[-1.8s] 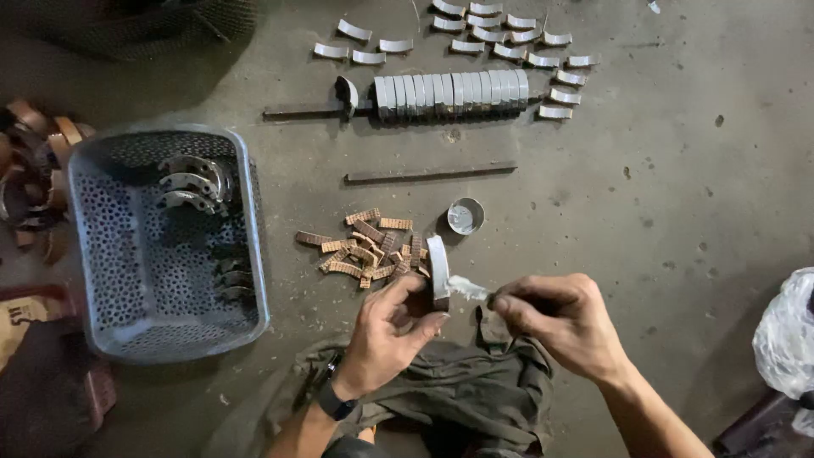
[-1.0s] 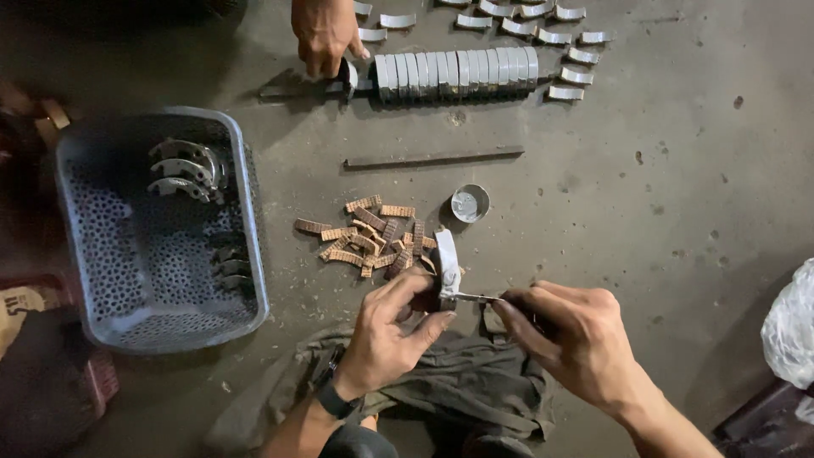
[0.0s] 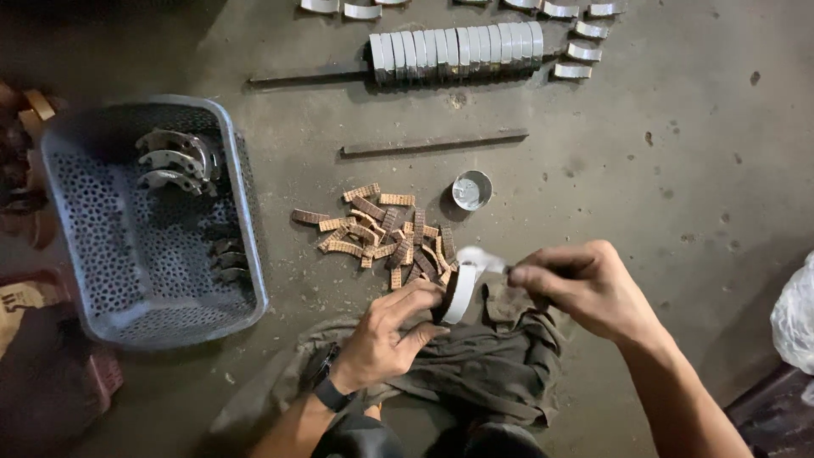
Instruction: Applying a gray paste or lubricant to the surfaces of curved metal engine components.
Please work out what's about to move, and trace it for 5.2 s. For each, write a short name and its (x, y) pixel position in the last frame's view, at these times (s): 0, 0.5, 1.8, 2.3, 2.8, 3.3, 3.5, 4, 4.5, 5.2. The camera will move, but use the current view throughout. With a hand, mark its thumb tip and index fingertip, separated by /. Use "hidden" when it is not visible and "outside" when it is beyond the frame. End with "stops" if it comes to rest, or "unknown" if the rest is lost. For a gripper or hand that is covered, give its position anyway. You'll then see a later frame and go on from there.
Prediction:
thin metal spatula: (499, 267) (484, 238) (487, 224) (482, 236) (479, 241) (477, 241) (476, 243) (477, 246) (505, 236) (472, 287)
curved metal brake shoe: (459, 293) (349, 71) (367, 61) stops
curved metal brake shoe: (232, 275) (232, 275) hidden (245, 279) (243, 283) (243, 281) (244, 281) (240, 279) (185, 286) (439, 266)
left hand: (446, 329)/(445, 306) (355, 99)/(349, 100) (256, 275)/(236, 280) (241, 278)/(236, 279) (255, 276)/(237, 280) (241, 277)/(236, 281) (245, 277)/(237, 280) (248, 276)/(235, 278) (171, 316)/(199, 313) (448, 314)/(437, 290)
right hand: (519, 274)/(512, 280) (495, 247)/(489, 258) (502, 241)/(497, 235) (495, 256)/(494, 246) (490, 260)/(490, 250) (485, 263)/(488, 250) (486, 262)/(488, 250) (486, 262)/(485, 251) (508, 251)/(516, 229) (492, 294)/(490, 299)

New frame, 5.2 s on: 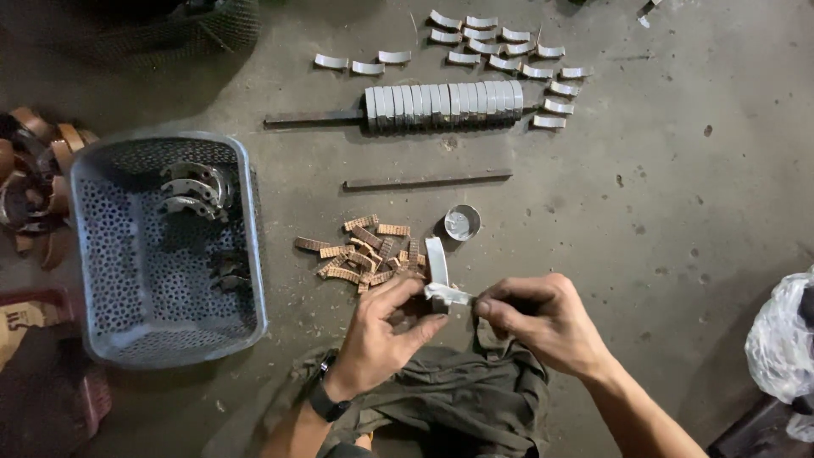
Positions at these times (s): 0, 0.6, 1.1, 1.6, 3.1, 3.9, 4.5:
thin metal spatula: (466, 299) (479, 307) (480, 298) (493, 285) (490, 246) (476, 253) (487, 244)
curved metal brake shoe: (436, 271) (438, 270) (447, 278) (458, 299) (360, 100) stops
curved metal brake shoe: (233, 282) (233, 282) (233, 282) (233, 282) hidden (231, 248) (248, 287)
left hand: (444, 320)/(434, 299) (441, 318)/(429, 298) (446, 327)/(438, 299) (441, 339)/(442, 310) (306, 212)/(301, 198) (246, 259)/(245, 258) (242, 313)/(256, 295)
right hand: (483, 305)/(482, 310) (497, 319)/(498, 309) (500, 307)/(501, 301) (506, 290)/(510, 295) (499, 259)/(495, 263) (487, 266)/(484, 266) (496, 254)/(501, 237)

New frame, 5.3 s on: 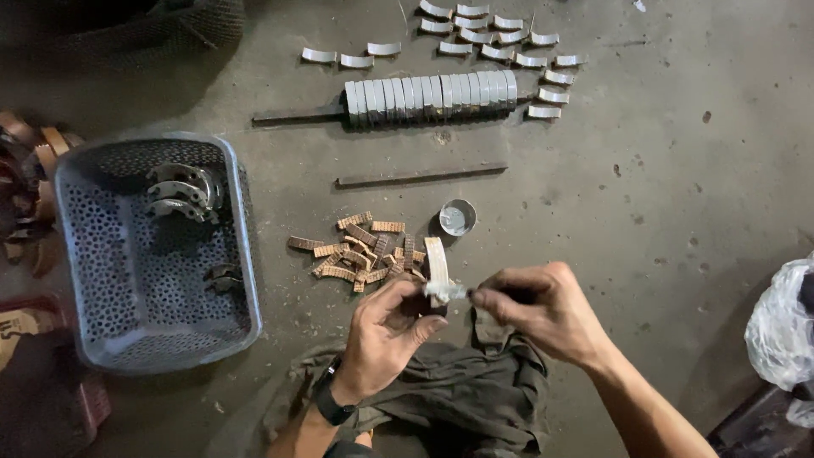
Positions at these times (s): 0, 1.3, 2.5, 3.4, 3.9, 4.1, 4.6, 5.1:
thin metal spatula: (466, 294) (487, 284) (473, 234) (475, 217) (497, 230) (490, 253) (472, 296) (490, 301)
curved metal brake shoe: (436, 271) (452, 301) (338, 90) (351, 93) stops
curved metal brake shoe: (225, 285) (225, 285) (225, 285) (239, 283) (246, 276) (370, 254) (446, 267) (445, 266)
left hand: (443, 323)/(434, 303) (437, 337)/(430, 312) (341, 119)/(332, 111) (264, 279)/(239, 287) (246, 299)/(252, 293) (386, 300)/(384, 277) (454, 319)/(437, 297) (454, 317)/(438, 297)
right hand: (477, 303)/(476, 306) (502, 290)/(500, 291) (482, 252)/(480, 238) (489, 230)/(491, 218) (503, 241)/(510, 221) (500, 263)/(505, 240) (492, 301)/(492, 307) (512, 315)/(507, 300)

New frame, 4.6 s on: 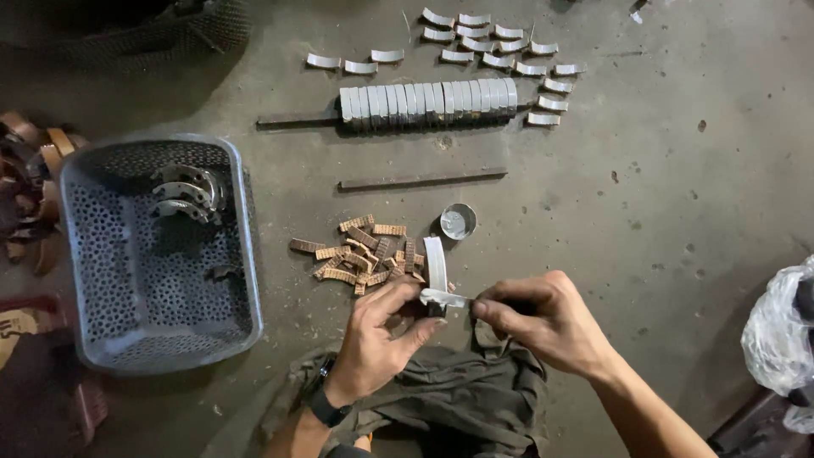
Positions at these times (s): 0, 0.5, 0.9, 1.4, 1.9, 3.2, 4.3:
thin metal spatula: (460, 302) (478, 307) (474, 299) (489, 283) (464, 293) (494, 221) (477, 291)
curved metal brake shoe: (435, 272) (434, 271) (439, 276) (452, 296) (436, 268) (336, 97) (336, 97)
curved metal brake shoe: (225, 272) (225, 272) (225, 272) (225, 272) (225, 272) (225, 272) (431, 265)
left hand: (442, 324)/(426, 302) (442, 322)/(427, 302) (439, 322)/(433, 295) (429, 333)/(431, 308) (432, 317)/(438, 296) (174, 249)/(170, 252) (437, 313)/(425, 292)
right hand: (480, 307)/(480, 313) (499, 320)/(495, 306) (494, 310)/(495, 301) (505, 289)/(503, 292) (488, 288)/(484, 272) (502, 237)/(499, 234) (496, 296)/(491, 299)

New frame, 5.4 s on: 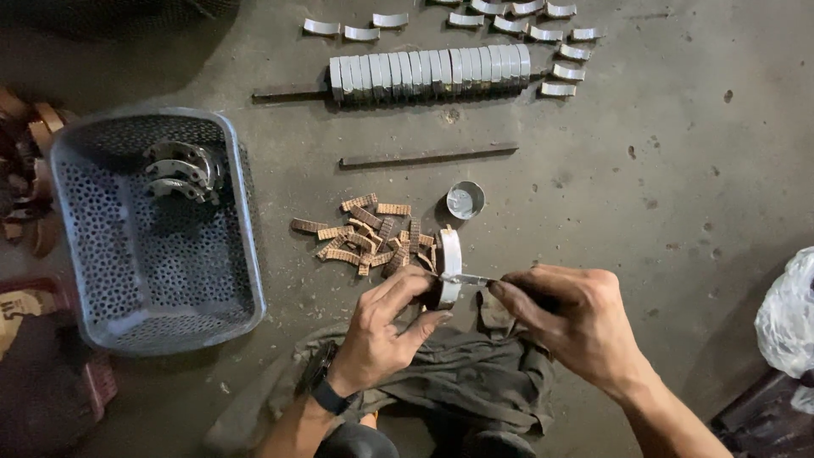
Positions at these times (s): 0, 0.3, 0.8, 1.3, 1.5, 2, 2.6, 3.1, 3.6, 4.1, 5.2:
thin metal spatula: (483, 281) (492, 277) (549, 225) (501, 256) (495, 237) (491, 243) (483, 244) (500, 198) (472, 234) (456, 267) (479, 258)
curved metal brake shoe: (449, 267) (457, 285) (433, 245) (313, 72) (317, 76) (325, 75) stops
curved brake lining strip: (322, 28) (322, 28) (322, 28) (322, 28) (322, 28) (322, 28) (320, 40) (403, 122) (439, 235) (445, 242) (455, 245)
left hand: (446, 316)/(427, 292) (440, 324)/(434, 298) (425, 289)/(430, 273) (312, 100)/(302, 86) (318, 112)/(310, 98) (291, 61)/(278, 45) (299, 60)/(285, 38) (390, 165)/(371, 153) (432, 268)/(400, 267) (440, 275)/(408, 273) (443, 277)/(414, 276)
right hand: (504, 290)/(504, 282) (511, 285)/(507, 281) (550, 246)/(531, 256) (507, 268)/(495, 271) (503, 254)/(495, 262) (494, 258)/(494, 258) (493, 255)/(485, 255) (513, 211)/(508, 202) (484, 247)/(488, 238) (470, 279)/(463, 283) (486, 277)/(482, 276)

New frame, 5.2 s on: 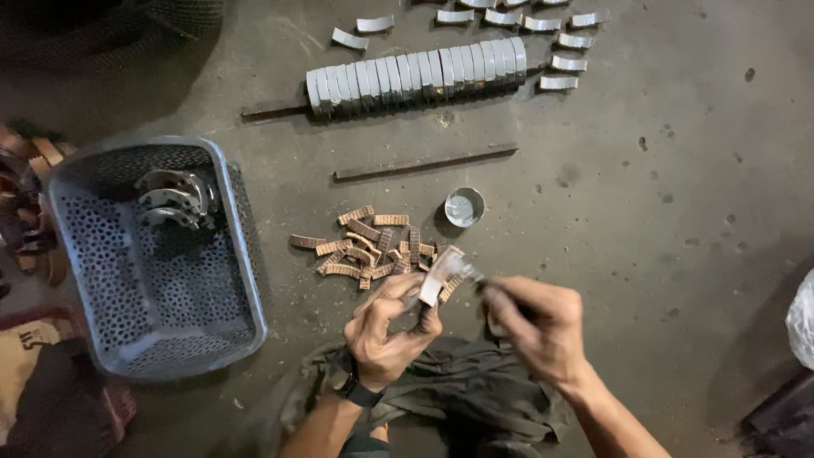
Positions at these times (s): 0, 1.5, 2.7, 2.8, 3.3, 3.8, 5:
thin metal spatula: (476, 277) (479, 270) (513, 263) (493, 271) (518, 264) (545, 231) (494, 238)
left hand: (436, 303)/(403, 305) (444, 306)/(411, 302) (444, 300)/(410, 300) (446, 299)/(413, 298) (451, 307)/(418, 304) (442, 299)/(426, 279) (436, 305)/(428, 294)
right hand: (484, 298)/(480, 296) (493, 283)/(489, 277) (528, 280)/(528, 265) (511, 288)/(513, 268) (539, 273)/(543, 257) (553, 252)/(547, 249) (498, 263)/(491, 244)

